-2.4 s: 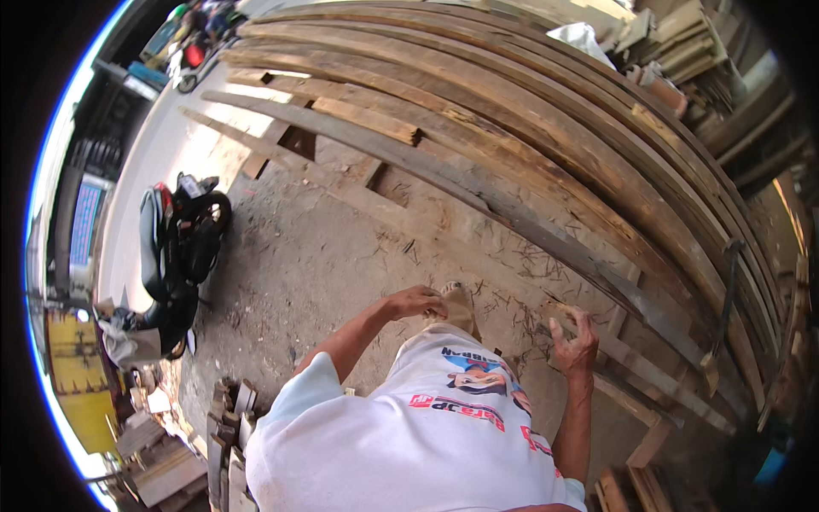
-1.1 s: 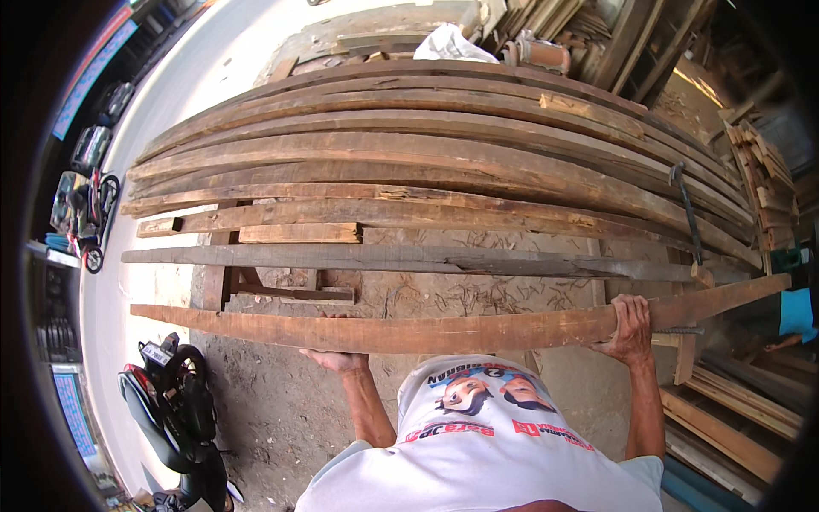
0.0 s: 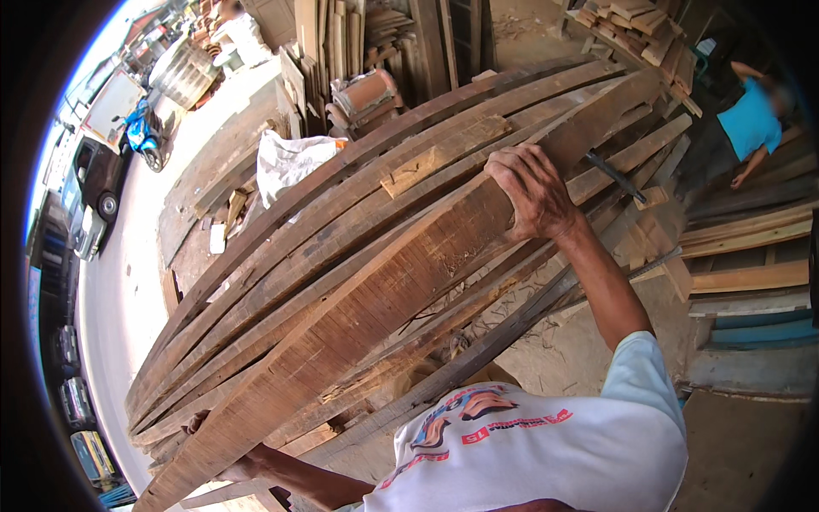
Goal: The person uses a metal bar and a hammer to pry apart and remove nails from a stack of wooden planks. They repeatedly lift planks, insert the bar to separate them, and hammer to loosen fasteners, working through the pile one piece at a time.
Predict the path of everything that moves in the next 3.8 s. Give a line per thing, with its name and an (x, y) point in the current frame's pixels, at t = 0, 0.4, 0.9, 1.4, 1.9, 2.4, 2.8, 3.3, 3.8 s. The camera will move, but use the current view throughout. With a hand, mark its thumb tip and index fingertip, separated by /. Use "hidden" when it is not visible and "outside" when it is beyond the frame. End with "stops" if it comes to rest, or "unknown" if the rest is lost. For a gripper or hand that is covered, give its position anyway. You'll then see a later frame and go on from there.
long reddish-brown wooden plank: (377, 284) (332, 231) (295, 176) (319, 205) (317, 188) stops
long weathered gray plank: (454, 369) (454, 369) (454, 369) (454, 369) (454, 369) (404, 404) (441, 378) (473, 359) (488, 349)
left hand: (196, 465)/(189, 429) (171, 368)/(172, 325) (177, 271)/(191, 253) (241, 261)/(215, 244) (233, 276)/(221, 266) (409, 432)/(382, 409) (397, 415)/(381, 398) (397, 419)/(378, 397) (403, 424)/(384, 404)
right hand: (479, 242)/(490, 165) (413, 169)/(410, 110) (377, 128)/(370, 94) (382, 151)/(373, 123) (366, 178)/(361, 154) (459, 389)/(441, 363) (460, 375)/(444, 352) (514, 315)/(520, 297) (631, 256)/(642, 253)

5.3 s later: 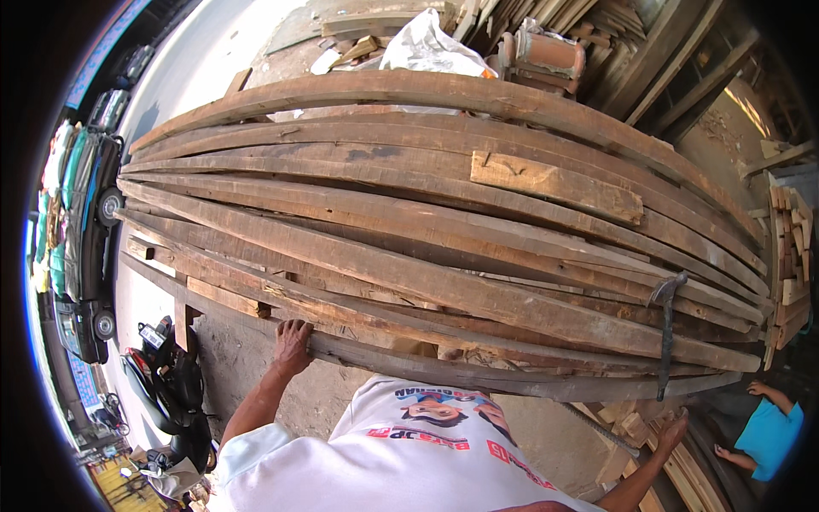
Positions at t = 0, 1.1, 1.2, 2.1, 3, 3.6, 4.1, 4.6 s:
long reddish-brown wooden plank: (442, 88) (442, 88) (442, 88) (442, 88) (442, 88) (503, 114) (509, 115) (521, 108)
long weathered gray plank: (422, 371) (448, 394) stops
long metal pry bar: (604, 431) hidden hidden (622, 426) stops
left hand: (312, 352)/(311, 329) (312, 124)/(295, 127) (311, 126)/(293, 132) (301, 127)/(289, 133) (287, 104)/(282, 110) (491, 114)/(492, 83) (492, 108)/(489, 81) (493, 102)/(487, 78)
right hand: (669, 414)/(680, 410) (545, 136)/(575, 155) (543, 141)/(574, 161) (527, 139)/(559, 162) (532, 131)/(549, 149) (535, 140)/(553, 153) (567, 113)/(579, 134) (567, 108)/(582, 120)

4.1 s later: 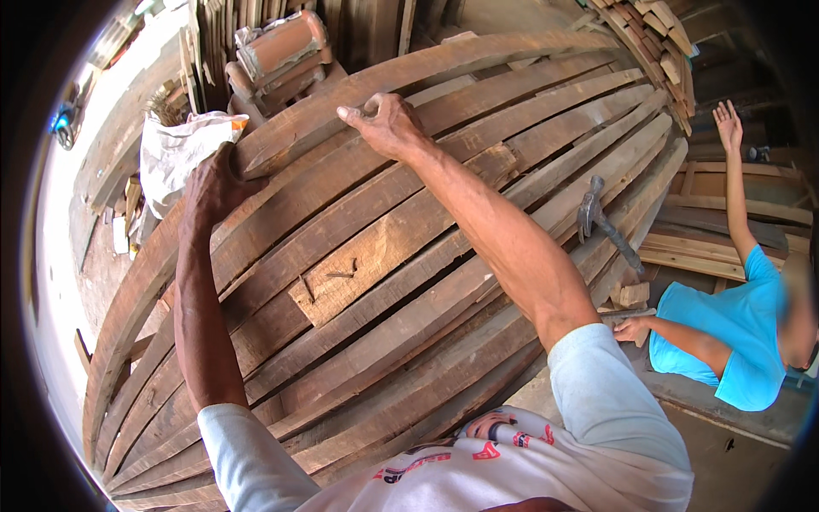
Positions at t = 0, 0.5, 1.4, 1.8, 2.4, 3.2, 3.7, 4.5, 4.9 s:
long reddish-brown wooden plank: (288, 138) (294, 123) (167, 224) stops
long weathered gray plank: (499, 381) (499, 381) (499, 381) (362, 442) (344, 447) (406, 413) (404, 440) (383, 453) (347, 450)
left hand: (259, 182)/(234, 155) (255, 174)/(229, 152) (264, 458)/(227, 442) (329, 508)/(334, 511) (291, 503)/(300, 485) outside/(293, 488) outside outside outside
right hand: (338, 113)/(368, 117) (333, 109)/(360, 98) (477, 447)/(468, 420) (483, 405)/(460, 385) (485, 396)/(463, 371) (481, 397)/(470, 388) (486, 439)/(481, 436) (511, 443)/(518, 439) (478, 461)/(479, 463)

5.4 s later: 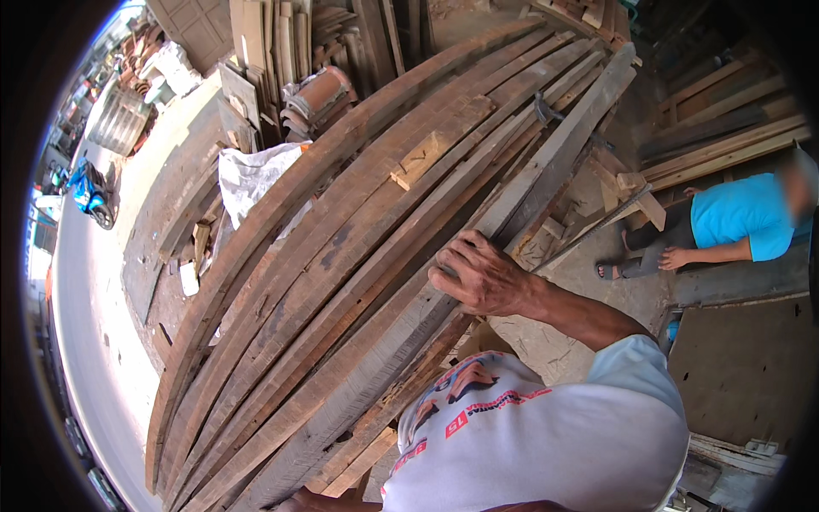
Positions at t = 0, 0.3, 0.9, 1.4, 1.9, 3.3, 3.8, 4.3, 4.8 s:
long reddish-brown wooden plank: (275, 201) (275, 201) (275, 201) (275, 201) (275, 201) (281, 221) (291, 193) stops
long weathered gray plank: (390, 348) (361, 328) (278, 356) (251, 305) (313, 205) stops
long dusty brown plank: (365, 339) (365, 339) (365, 339) (365, 339) (365, 339) (365, 339) (365, 339) (433, 271) (394, 288)
left hand: (260, 506)/(251, 484) (253, 509)/(240, 481) (226, 467)/(219, 447) (191, 395)/(193, 371) (193, 289)/(175, 299) (215, 290)/(206, 299) (286, 325)/(272, 311) (394, 345)/(365, 327) (390, 336)/(362, 326)
right hand: (449, 282)/(443, 274) (412, 273)/(393, 257) (393, 211)/(354, 189) (365, 180)/(337, 160) (334, 219)/(325, 196) (290, 186)/(308, 171) (426, 246)/(432, 226) (558, 140)/(567, 123) (559, 121)/(561, 114)

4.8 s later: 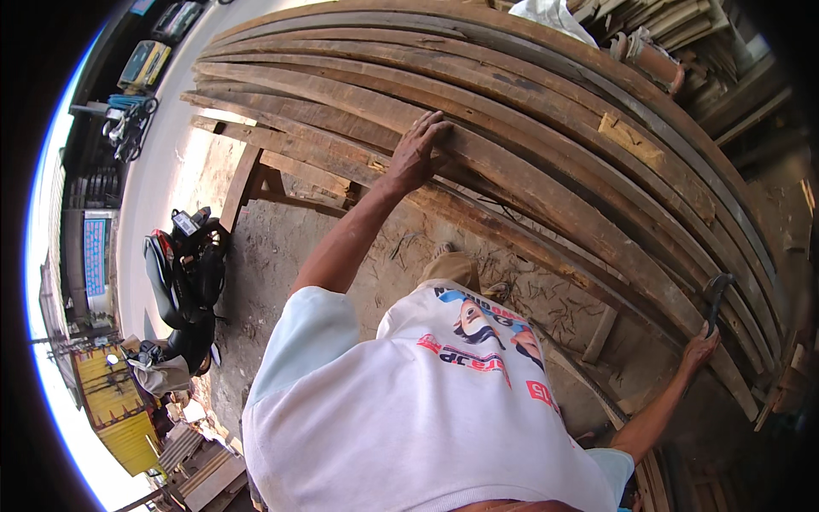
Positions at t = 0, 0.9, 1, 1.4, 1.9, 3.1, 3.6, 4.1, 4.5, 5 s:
long dusty brown plank: (499, 164) (511, 194) (512, 194) (520, 195) (517, 190) (544, 189) (533, 185) (530, 186) (514, 182) (506, 183)
dark claw hammer: (714, 310) (674, 191) (674, 191) (674, 191) (674, 191) (674, 191) (674, 191) (674, 191) (674, 191) (664, 175)
small wooden block: (656, 420) (656, 420) (656, 420) (656, 420) (656, 420) (655, 425) (648, 423) (745, 363) (731, 243) (726, 241)
left hand: (447, 158)/(450, 124) (443, 160)/(449, 116) (437, 156)/(450, 115) (473, 184)/(501, 148) (448, 161)/(463, 128) (438, 152)/(450, 114) (445, 158)/(457, 115) (445, 162)/(453, 125) (456, 164)/(468, 127) (456, 171)/(471, 132)
right hand: (707, 321)/(714, 323) (629, 188)/(650, 174) (579, 188)/(607, 175) (551, 189)/(577, 197) (551, 187)/(574, 197) (639, 395)/(659, 405) (648, 406)/(654, 407) (727, 361)/(747, 365) (710, 240)/(724, 244) (682, 221)/(691, 221)

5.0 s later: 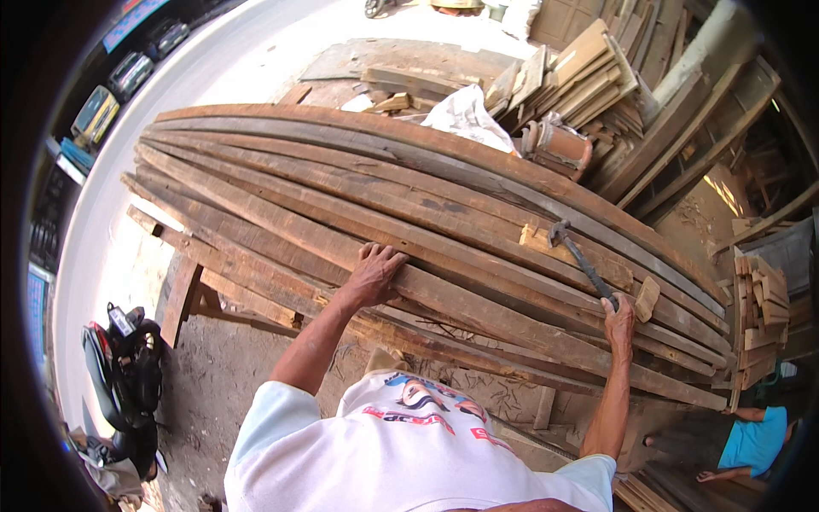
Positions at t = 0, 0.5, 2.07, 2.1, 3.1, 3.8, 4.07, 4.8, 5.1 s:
long dusty brown plank: (435, 292) (417, 283) (440, 412) (438, 412) (399, 389) (396, 382) (393, 382) (390, 373) (382, 371)
dark claw hammer: (584, 264) (594, 259) (594, 259) (594, 259) (594, 259) (600, 294) (602, 309) (486, 454) (476, 446)
left hand: (394, 296)/(405, 258) (399, 296)/(414, 258) (310, 372)/(326, 351) (310, 375)/(326, 355) (329, 379)/(357, 354) (340, 373)/(350, 352) (339, 375)/(347, 354) (346, 371)/(359, 354) (345, 374)/(357, 355)
right hand: (604, 299)/(613, 296) (490, 334)/(503, 296) (470, 426)/(478, 412) (466, 427)/(475, 413) (453, 410)/(477, 394) (603, 287)/(616, 270) (590, 314)/(598, 310) (553, 473)/(540, 470) (533, 472)/(517, 471)

